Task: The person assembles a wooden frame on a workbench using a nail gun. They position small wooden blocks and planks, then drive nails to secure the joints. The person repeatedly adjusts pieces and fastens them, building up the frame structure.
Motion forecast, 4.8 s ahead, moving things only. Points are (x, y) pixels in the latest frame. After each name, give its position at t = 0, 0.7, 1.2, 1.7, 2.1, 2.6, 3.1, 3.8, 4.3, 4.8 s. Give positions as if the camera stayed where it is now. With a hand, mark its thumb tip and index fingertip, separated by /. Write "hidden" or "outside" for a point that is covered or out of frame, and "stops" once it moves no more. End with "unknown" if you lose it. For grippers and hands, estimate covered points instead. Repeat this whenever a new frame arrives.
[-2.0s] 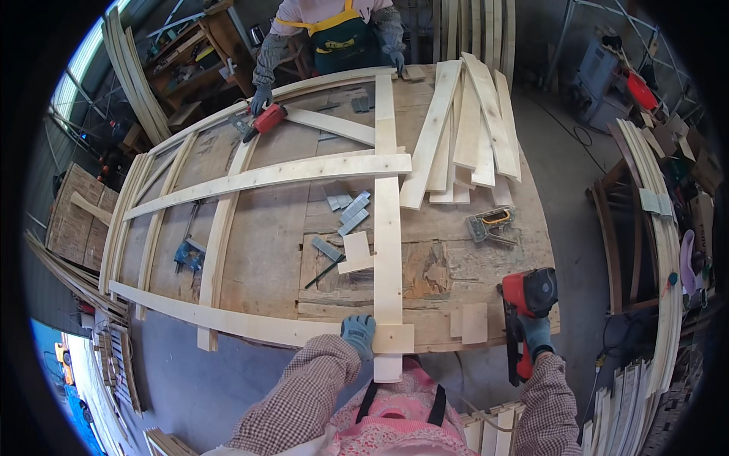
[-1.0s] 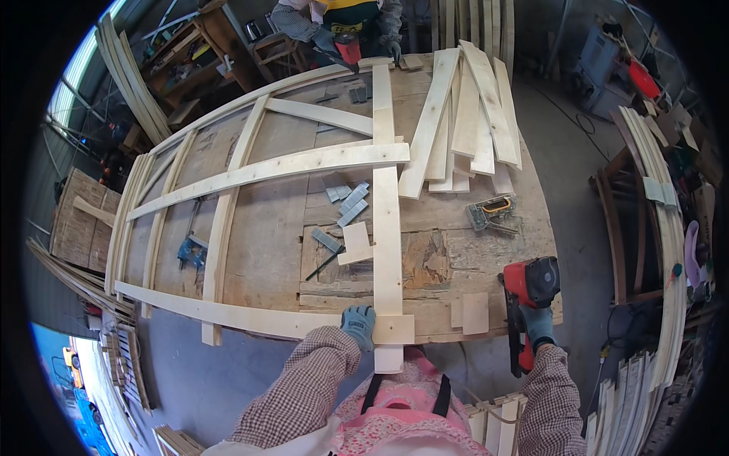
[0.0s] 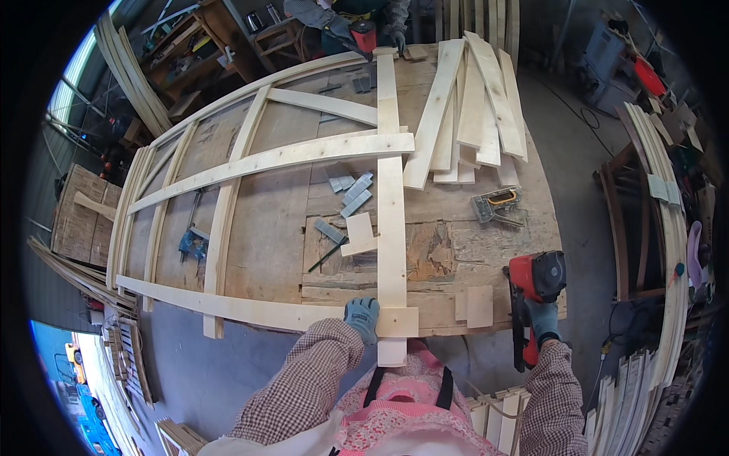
right hand: (526, 298)/(534, 290) (527, 299)/(535, 292) (525, 306)/(537, 303) (525, 307)/(537, 304) (522, 307)/(531, 304) (519, 304)/(525, 303) (518, 302)/(524, 301) (519, 302)/(527, 299) (518, 301)/(526, 298) (514, 304)/(519, 303)

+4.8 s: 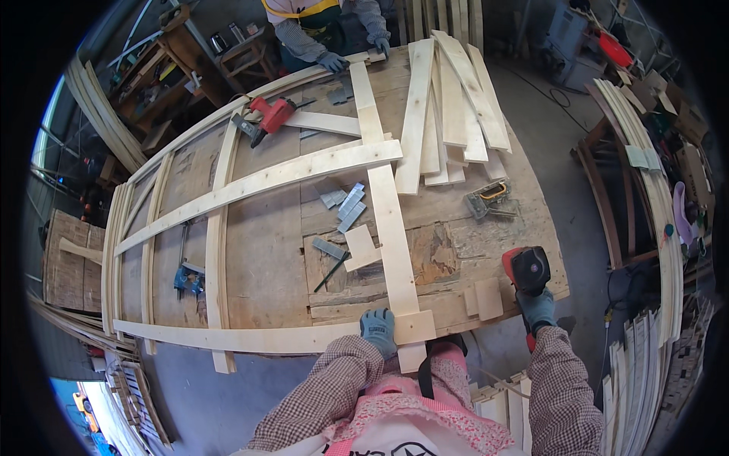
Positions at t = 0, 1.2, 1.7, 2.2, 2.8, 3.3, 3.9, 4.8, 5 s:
red and black nail gun: (526, 282) (536, 280) (536, 281) (544, 276) (544, 278) (553, 279) (551, 277) (478, 339) (477, 341)
right hand: (520, 292)/(524, 290) (531, 290)/(538, 285) (529, 289)/(537, 282) (533, 285)/(545, 276) (538, 284)/(539, 291) (548, 288)/(552, 294) (545, 290)/(542, 294) (476, 365)/(479, 370) (469, 366)/(472, 375)

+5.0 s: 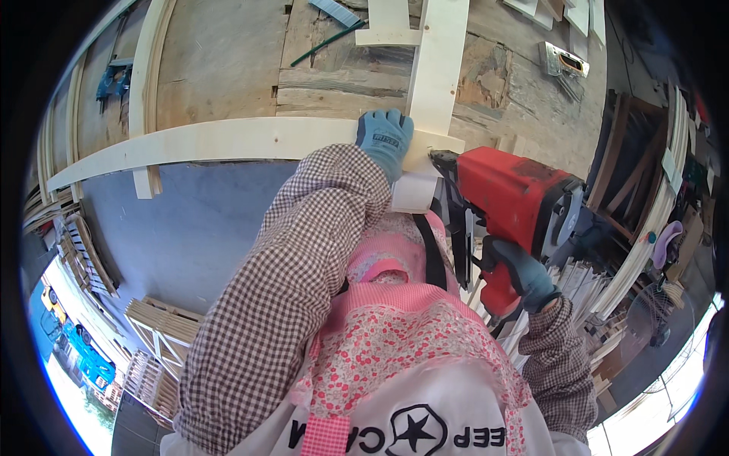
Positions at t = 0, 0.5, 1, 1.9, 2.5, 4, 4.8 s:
red and black nail gun: (511, 213) (496, 214) (500, 224) (568, 160) (563, 190) (581, 61) (581, 61)
left hand: (396, 163)/(397, 127) (393, 159)/(396, 122) (390, 159)/(392, 120) (378, 48)/(386, 12) outside outside outside
right hand: (494, 241)/(489, 253) (486, 231)/(477, 248) (479, 248)/(474, 251) (549, 176)/(548, 179) (541, 215)/(552, 206) outside (568, 54)/(560, 53)

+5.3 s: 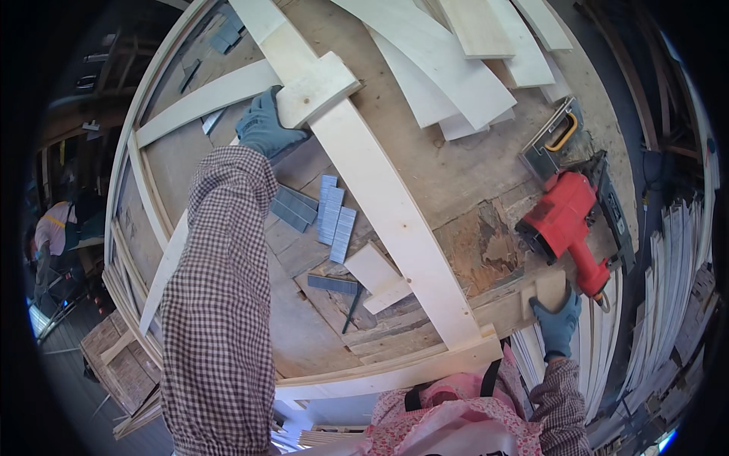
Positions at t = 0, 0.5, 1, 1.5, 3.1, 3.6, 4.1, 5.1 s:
stepped wooden spacer block: (544, 292) (375, 13) (360, 47) (366, 26) (371, 69) (357, 59) (361, 58) (354, 59)
long pale wooden slat: (182, 234) (179, 235) (181, 233) (180, 235) (186, 216) (176, 245) (180, 243) (299, 99)
right hand: (536, 305)/(570, 282) (368, 29)/outside (358, 39)/(382, 21) (369, 30)/outside (379, 59)/(383, 53) (369, 41)/(374, 36) (365, 53)/(379, 33) (361, 63)/(378, 34)

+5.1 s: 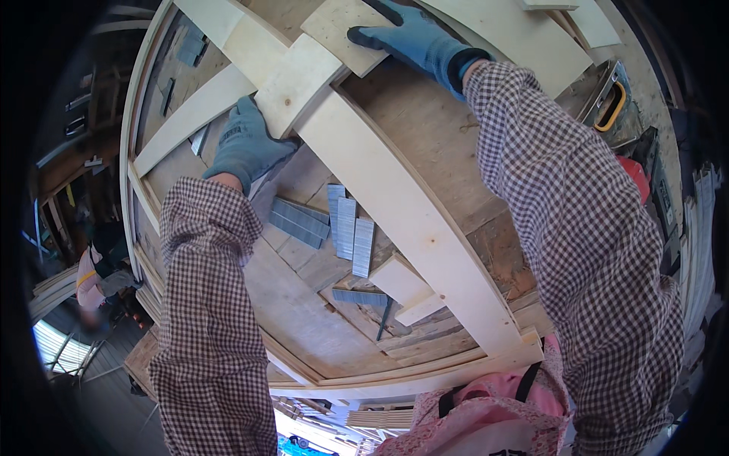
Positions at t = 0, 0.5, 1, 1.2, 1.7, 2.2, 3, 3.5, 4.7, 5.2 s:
red and black nail gun: (638, 182) (638, 182) (638, 182) (638, 182) (638, 182) (638, 182) (691, 242) outside (577, 160) (640, 265)
stepped wooden spacer block: (344, 34) (343, 34) (349, 34) (347, 37) (400, 56) (519, 259) stops
long pale wooden slat: (290, 91) (288, 92) (296, 93) (296, 96) (302, 87) (206, 250) (222, 227) (224, 222) (227, 209) (215, 209)
left hand: (296, 138)/(257, 100) (295, 139)/(256, 99) (302, 135)/(262, 97) (300, 139)/(260, 103) (302, 134)/(260, 96) (305, 135)/(263, 97) (314, 127)/(272, 92) (315, 126)/(275, 93) (308, 129)/(269, 95) (295, 129)/(243, 98)
right hand: (351, 37)/outside (352, 41)/outside (354, 40)/(365, 4) (352, 43)/outside (410, 62)/(425, 29) (605, 303)/(634, 267) (670, 305)/(672, 279) (333, 45)/(372, 55) (561, 275)/(547, 215) (629, 307)/(644, 263)

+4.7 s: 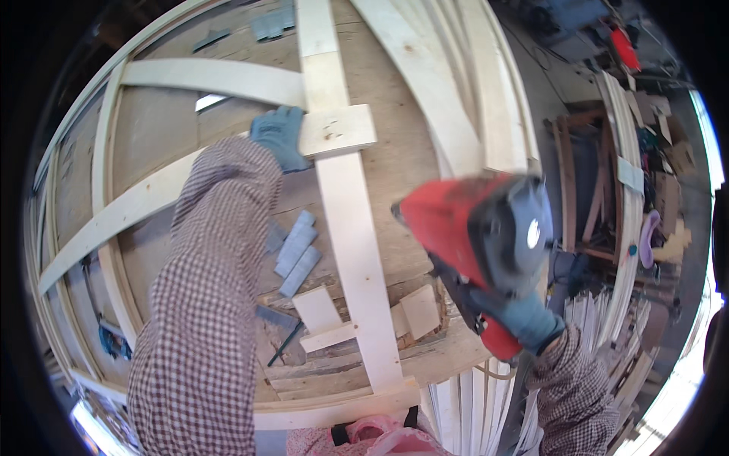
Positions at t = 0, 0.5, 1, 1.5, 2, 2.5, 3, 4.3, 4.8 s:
red and black nail gun: (478, 245) (506, 331) (457, 326) (440, 315) (449, 304) (488, 272) (503, 286) (509, 291) (437, 383)
stepped wooden spacer block: (417, 312) (417, 312) (417, 312) (417, 312) (417, 312) (417, 312) (417, 312) outside outside
long pale wooden slat: (171, 182) (150, 173) (110, 195) stops
left hand: (302, 163)/(292, 119) (284, 156)/(274, 104) (321, 303)/(293, 275) (384, 403)/(361, 377) (399, 397)/(366, 374) (401, 409)/(382, 392) (370, 436)/(340, 431) outside outside
right hand: (465, 294)/(459, 267) (496, 360)/(508, 332) (484, 358)/(487, 333) (477, 354)/(476, 335) (476, 344)/(474, 327) (488, 312)/(489, 303) (499, 317)/(500, 306) (470, 336)/(470, 315) (348, 429)/(350, 420)

